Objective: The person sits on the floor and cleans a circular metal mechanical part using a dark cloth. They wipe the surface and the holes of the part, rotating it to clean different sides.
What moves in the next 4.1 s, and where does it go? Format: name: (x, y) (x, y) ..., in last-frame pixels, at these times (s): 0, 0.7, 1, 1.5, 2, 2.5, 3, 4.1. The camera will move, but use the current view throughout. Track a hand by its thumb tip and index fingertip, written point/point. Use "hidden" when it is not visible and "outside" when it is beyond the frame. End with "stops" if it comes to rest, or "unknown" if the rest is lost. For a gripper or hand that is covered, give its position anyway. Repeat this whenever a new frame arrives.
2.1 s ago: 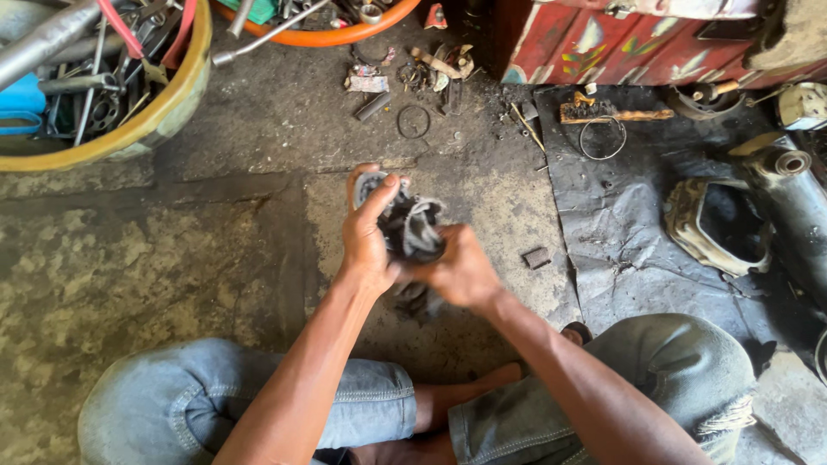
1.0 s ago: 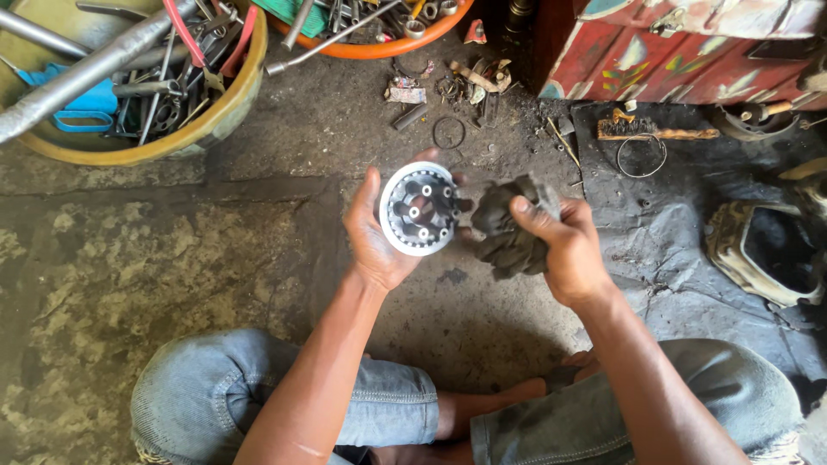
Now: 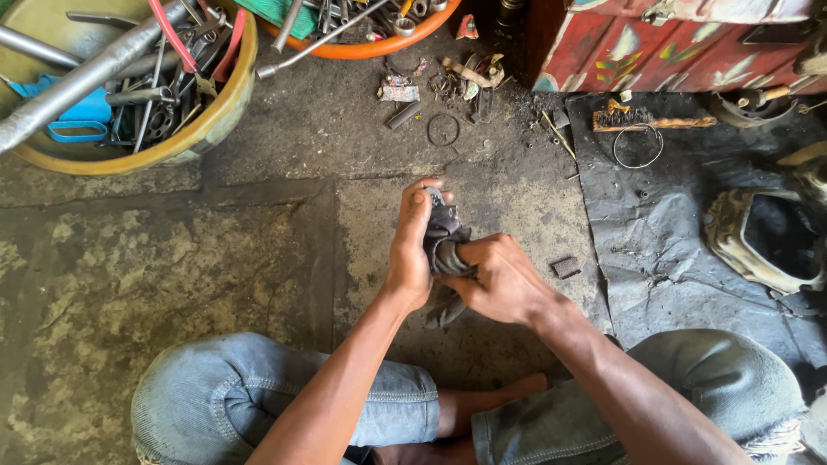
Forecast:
round metal clutch hub: (438, 222) (426, 218) (443, 227) (436, 227) (420, 228) (432, 232) stops
dark grey cloth: (448, 258) (453, 244) (454, 256) (446, 261) (494, 238) (460, 255) (456, 247) (449, 249)
left hand: (419, 198)/(438, 185) (395, 190)/(426, 178) (430, 197)/(452, 188) (417, 200)/(438, 189) (358, 179)/(441, 178) (391, 188)/(457, 187) (411, 186)/(456, 190) (418, 193)/(450, 191)
right hand: (462, 280)/(467, 284) (453, 263)/(465, 264) (458, 275)/(467, 275) (458, 286)/(455, 288) (486, 233)/(481, 235) (459, 300)/(453, 282) (466, 282)/(473, 270) (458, 278)/(459, 273)

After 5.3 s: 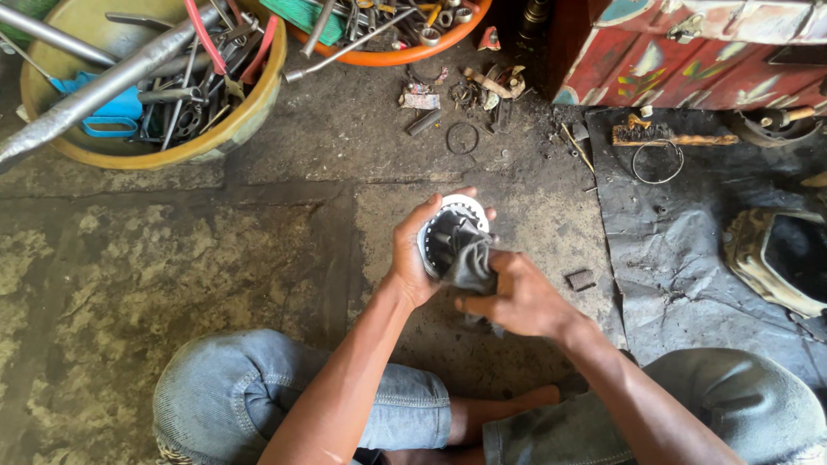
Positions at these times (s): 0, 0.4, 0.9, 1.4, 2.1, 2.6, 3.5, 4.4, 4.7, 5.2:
round metal clutch hub: (450, 234) (455, 232) (466, 243) (438, 228) (451, 241) (460, 252) (462, 263) (456, 264) (456, 262) (455, 254)
dark grey cloth: (470, 262) (467, 261) (472, 267) (512, 234) (520, 227) (501, 222) (493, 217) (481, 235) (482, 236) (474, 223)
left hand: (434, 197)/(475, 192) (445, 202)/(476, 193) (480, 214)/(492, 199) (409, 185)/(449, 183) (424, 197)/(476, 196) (442, 215)/(483, 213) (455, 219)/(484, 230) (455, 215)/(478, 230) (458, 210)/(481, 224) (455, 204)/(472, 217)
right hand: (464, 307)/(469, 290) (469, 298)/(471, 284) (486, 293)/(488, 284) (499, 254)/(507, 249) (545, 239)/(529, 229) (497, 253)/(500, 237) (493, 251)/(490, 226) (495, 265)/(490, 187) (494, 262)/(488, 186) (490, 251)/(493, 176)

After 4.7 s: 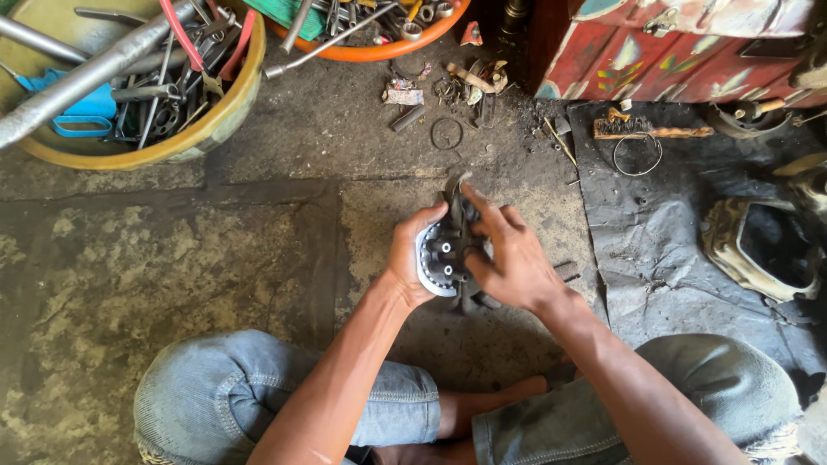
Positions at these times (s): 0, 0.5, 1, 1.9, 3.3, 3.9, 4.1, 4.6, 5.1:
round metal clutch hub: (441, 256) (440, 248) (436, 255) (438, 247) (428, 232) (432, 228) (433, 228) stops
left hand: (441, 204)/(464, 217) (439, 198)/(456, 211) (435, 202)/(458, 212) (432, 196)/(454, 211) (398, 186)/(446, 188) (403, 187)/(447, 184) (408, 189)/(445, 184) (407, 194)/(450, 194) (409, 194)/(445, 194)
right hand: (478, 255)/(470, 179) (474, 244)/(475, 169) (471, 248)/(477, 168) (475, 240)/(459, 173) (460, 243)/(467, 174) (471, 228)/(480, 171) (477, 224)/(477, 172) (472, 218)/(465, 183) (465, 230)/(456, 180)

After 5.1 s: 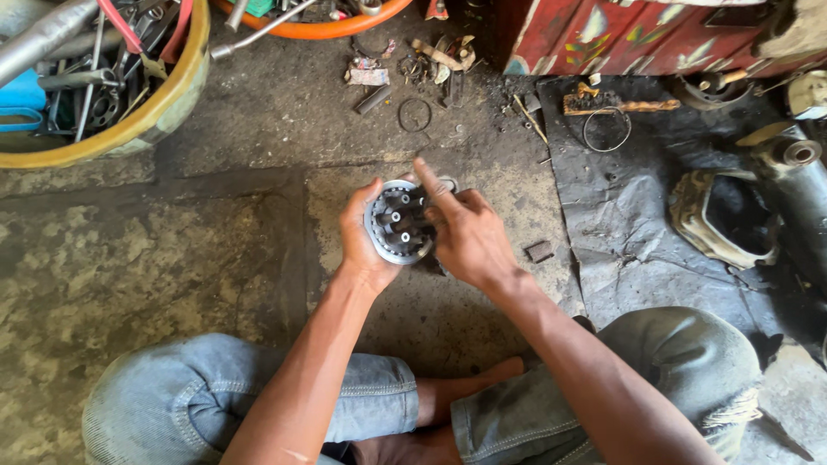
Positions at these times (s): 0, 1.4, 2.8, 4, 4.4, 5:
round metal clutch hub: (401, 221) (404, 226) (403, 224) (402, 225) (416, 249) (419, 248)
dark grey cloth: (442, 213) (445, 228) (440, 234) (456, 232) (438, 217) (438, 225)
left hand: (371, 180)/(410, 178) (373, 184)/(417, 183) (385, 189)/(419, 183) (380, 189)/(419, 186) (406, 197)/(440, 213) (419, 200)/(432, 218)
right hand: (432, 215)/(419, 163) (444, 218)/(427, 173) (444, 240)/(436, 177) (473, 214)/(459, 188) (446, 230)/(422, 203) (451, 229)/(464, 157)

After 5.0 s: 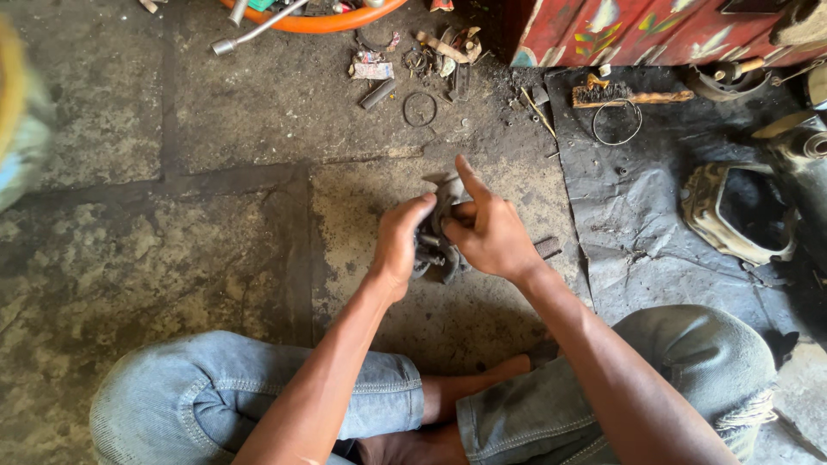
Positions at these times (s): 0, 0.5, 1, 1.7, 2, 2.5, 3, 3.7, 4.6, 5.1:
round metal clutch hub: (425, 245) (432, 250) (426, 245) (405, 211) (422, 234) (427, 237) (421, 228) (397, 209) (415, 221) (406, 218)
dark grey cloth: (445, 222) (451, 217) (455, 220) (471, 197) (452, 214) (455, 219) (451, 217) (480, 210) (473, 207) (470, 211)
left hand: (425, 197)/(439, 215) (436, 202)/(447, 200) (431, 203)/(446, 194) (377, 179)/(416, 160) (429, 207)/(444, 182) (440, 218)/(449, 190) (425, 207)/(439, 177) (348, 169)/(411, 158) (385, 176)/(435, 182) (371, 172)/(422, 173)
right hand: (458, 226)/(471, 153) (447, 224)/(455, 162) (455, 216)/(461, 178) (489, 198)/(479, 161) (455, 214)/(452, 191) (451, 217)/(457, 187) (462, 202)/(460, 185) (501, 195)/(501, 182) (462, 198)/(456, 187) (454, 205)/(464, 184)

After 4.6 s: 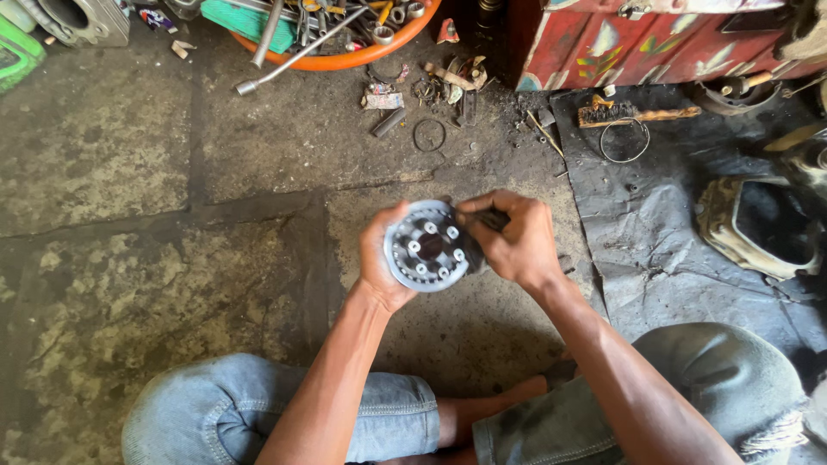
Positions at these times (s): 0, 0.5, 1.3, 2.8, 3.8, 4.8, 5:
round metal clutch hub: (428, 245) (419, 242) (421, 248) (408, 237) (405, 230) (420, 246) (418, 245)
dark grey cloth: (483, 230) (480, 235) (480, 239) (469, 243) (444, 266) (437, 277) (440, 277)
left hand: (398, 203)/(446, 207) (385, 200)/(433, 199) (391, 206)/(440, 209) (370, 202)/(419, 190) (362, 210)/(404, 189) (396, 216)/(436, 220) (390, 216)/(435, 219)
right hand: (473, 221)/(467, 212) (465, 229)/(474, 209) (470, 234)/(476, 196) (466, 229)/(474, 212) (450, 263)/(450, 241) (442, 277)/(431, 274) (444, 282)/(431, 275)

